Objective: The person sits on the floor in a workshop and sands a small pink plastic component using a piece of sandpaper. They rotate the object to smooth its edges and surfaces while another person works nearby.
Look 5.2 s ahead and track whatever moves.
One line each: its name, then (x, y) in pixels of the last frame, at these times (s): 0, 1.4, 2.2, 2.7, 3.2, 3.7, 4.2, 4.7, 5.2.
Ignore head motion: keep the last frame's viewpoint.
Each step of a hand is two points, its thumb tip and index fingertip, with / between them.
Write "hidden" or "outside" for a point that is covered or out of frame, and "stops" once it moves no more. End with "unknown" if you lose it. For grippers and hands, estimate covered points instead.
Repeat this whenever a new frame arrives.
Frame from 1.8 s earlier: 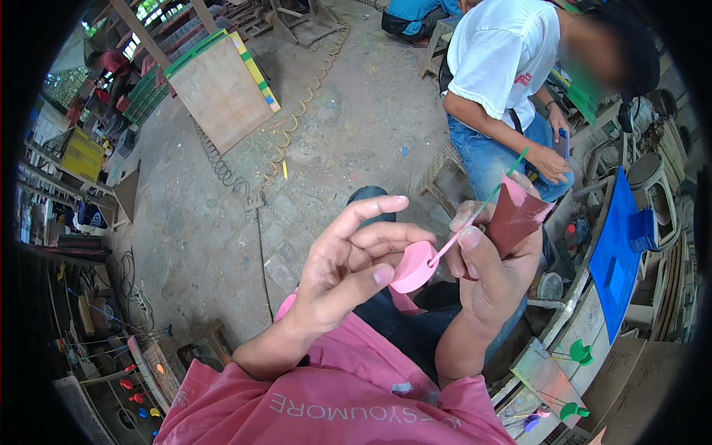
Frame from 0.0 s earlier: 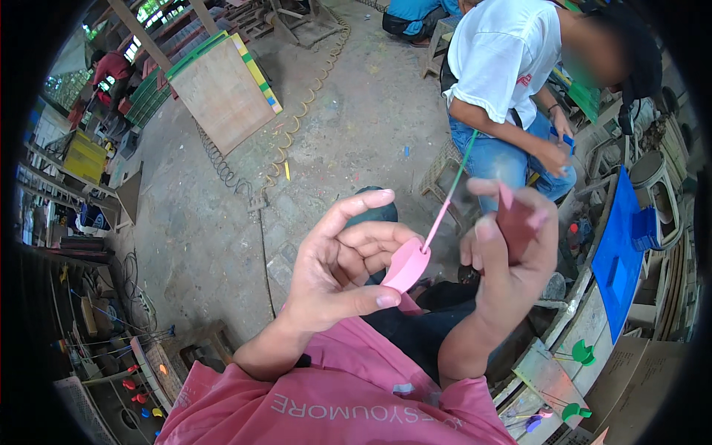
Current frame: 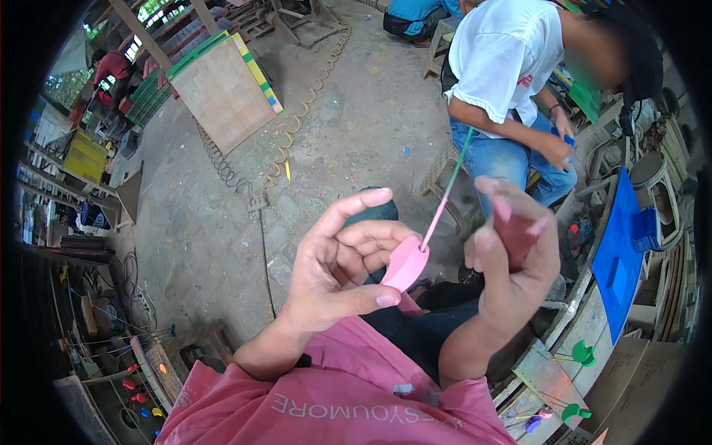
pink crescent piece on a green-pink stick: (406, 265) (392, 251) (387, 246) (389, 247) (388, 248) (387, 250) (390, 249) (406, 258) (417, 268)
folded reddish-brown sandpaper: (515, 231) (443, 289) (427, 298) (419, 300) (420, 301) (425, 301) (427, 292) (492, 261) (514, 241)
left hand: (400, 297)/(378, 187) (387, 290)/(352, 175) (382, 279)/(351, 178) (385, 283)/(351, 178) (381, 282)/(350, 179) (380, 282)/(354, 182) (381, 280)/(358, 182) (394, 290)/(375, 187) (403, 293)/(395, 190)
right hand: (479, 229)/(506, 192) (424, 303)/(421, 253) (423, 313)/(415, 265) (418, 317)/(410, 277) (414, 311)/(407, 268) (419, 316)/(413, 268) (419, 311)/(417, 265) (397, 299)/(508, 202) (443, 253)/(525, 178)

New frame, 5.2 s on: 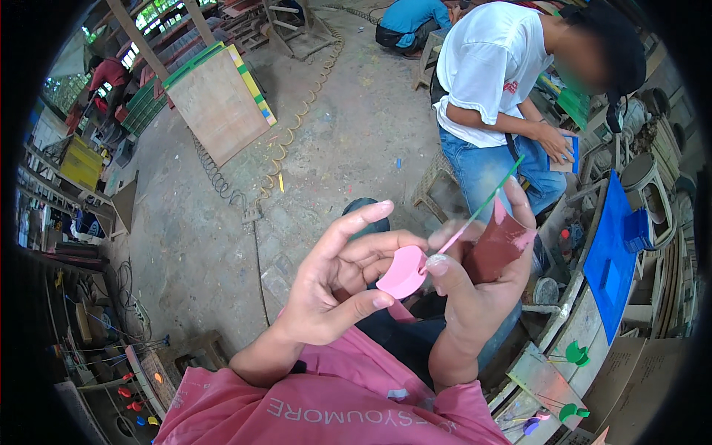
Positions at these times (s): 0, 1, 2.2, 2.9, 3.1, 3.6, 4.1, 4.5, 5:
pink crescent piece on a green-pink stick: (404, 273) (423, 257) (414, 266) (405, 280) (392, 255) (363, 259) stops
folded reddish-brown sandpaper: (496, 245) (477, 197) (487, 212) (475, 254) (500, 243) (407, 269) (395, 273) stops
left hand: (391, 296)/(383, 200) (394, 278)/(407, 218) (405, 290)/(402, 213) (399, 292)/(403, 220) (390, 280)/(375, 198) (369, 294)/(323, 186) (375, 299)/(323, 188) (373, 302)/(324, 190) (370, 294)/(325, 190)
right hand: (428, 257)/(506, 185) (451, 218)/(458, 170) (440, 241)/(476, 165) (420, 272)/(500, 185) (452, 255)/(502, 201) (410, 281)/(405, 268) (413, 291)/(399, 273) stops

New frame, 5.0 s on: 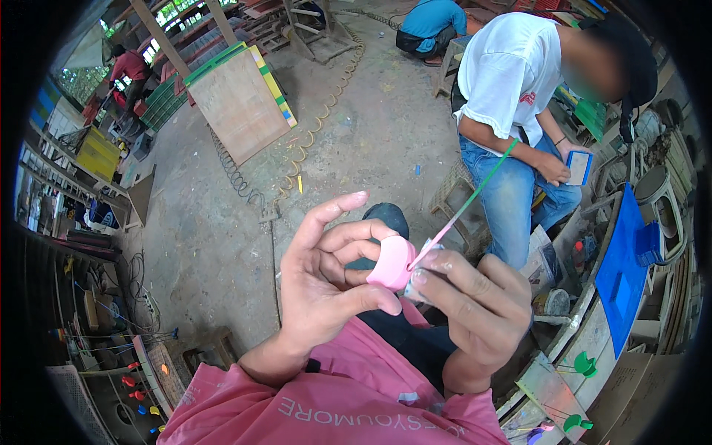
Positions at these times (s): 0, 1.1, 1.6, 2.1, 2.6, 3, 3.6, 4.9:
pink crescent piece on a green-pink stick: (392, 264) (395, 262) (394, 262) (396, 266) (398, 259) (398, 255) (398, 249) (417, 229)
folded reddish-brown sandpaper: (421, 274) (427, 275) (417, 281) (427, 267) (420, 276) (430, 253) (432, 237) (482, 241)
left hand: (396, 294)/(357, 191) (396, 292)/(363, 197) (396, 293)/(363, 198) (396, 295)/(369, 200) (395, 292)/(368, 194) (397, 281)/(365, 186) (389, 273)/(370, 188) (394, 239)/(402, 209)
right hand: (437, 296)/(426, 279) (441, 301)/(434, 278) (440, 301)/(430, 281) (442, 291)/(432, 271) (435, 303)/(429, 281) (437, 286)/(423, 269) (439, 256)/(430, 238) (429, 245)/(482, 201)

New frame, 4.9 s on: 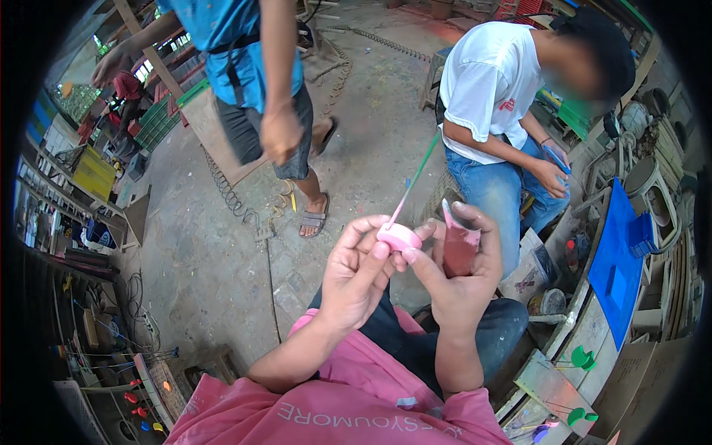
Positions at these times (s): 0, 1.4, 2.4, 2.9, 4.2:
pink crescent piece on a green-pink stick: (398, 237) (393, 268) (383, 251) (380, 245) (385, 244)
folded reddish-brown sandpaper: (459, 245) (439, 267) (428, 270) (424, 272) (430, 270)
left hand: (378, 247)/(385, 220) (396, 281)/(393, 231) (387, 269)/(376, 222) (381, 261)/(369, 220) (388, 257)/(378, 218)
right hand: (410, 251)/(458, 208) (411, 268)/(435, 258) (395, 263)/(420, 258) (393, 262)/(417, 259) (400, 259)/(422, 255)

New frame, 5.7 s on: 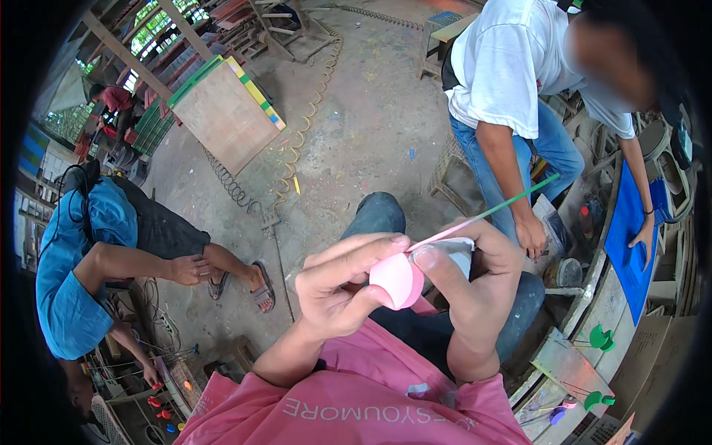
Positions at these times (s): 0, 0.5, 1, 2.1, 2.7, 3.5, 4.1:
pink crescent piece on a green-pink stick: (396, 280) (386, 260) (375, 244) (362, 240) (384, 253) (387, 248) (388, 248)
folded reddish-brown sandpaper: (453, 259) (443, 266) (430, 275) (384, 315) (432, 283) (437, 279) (439, 279)
left hand: (397, 295)/(394, 238) (390, 274)/(383, 219) (376, 262)/(366, 209) (353, 256)/(361, 201) (384, 270)/(376, 218) (387, 265)/(382, 218) (384, 263)/(381, 219)
right hand: (417, 254)/(430, 242) (406, 263)/(425, 252) (385, 268)/(414, 255) (362, 354)/(359, 267) (387, 285)/(427, 264) (395, 278)/(436, 258) (399, 280)/(439, 259)

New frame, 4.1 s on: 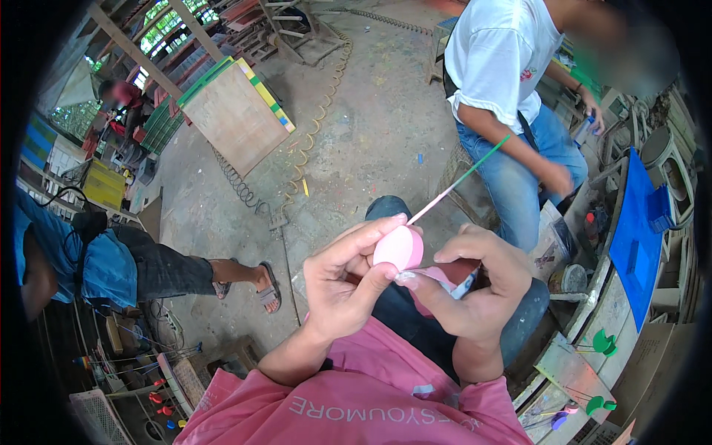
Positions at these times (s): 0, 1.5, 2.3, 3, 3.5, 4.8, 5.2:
pink crescent piece on a green-pink stick: (398, 248) (390, 238) (396, 246) (394, 242) (382, 227) (402, 221) (418, 249)
folded reddish-brown sandpaper: (447, 278) (437, 273) (455, 265) (455, 264) (435, 258) (555, 236) (515, 276)
left hand: (394, 262)/(392, 219) (388, 272)/(359, 188) (398, 279)/(371, 207) (397, 273)/(362, 200) (391, 257)/(331, 186) (402, 246)/(381, 190) (422, 269)/(417, 219)
right hand: (409, 278)/(447, 258) (393, 271)/(430, 255) (414, 254)/(447, 246) (411, 249)/(443, 242) (400, 249)/(426, 239) (545, 232)/(536, 226) (490, 294)/(485, 280)

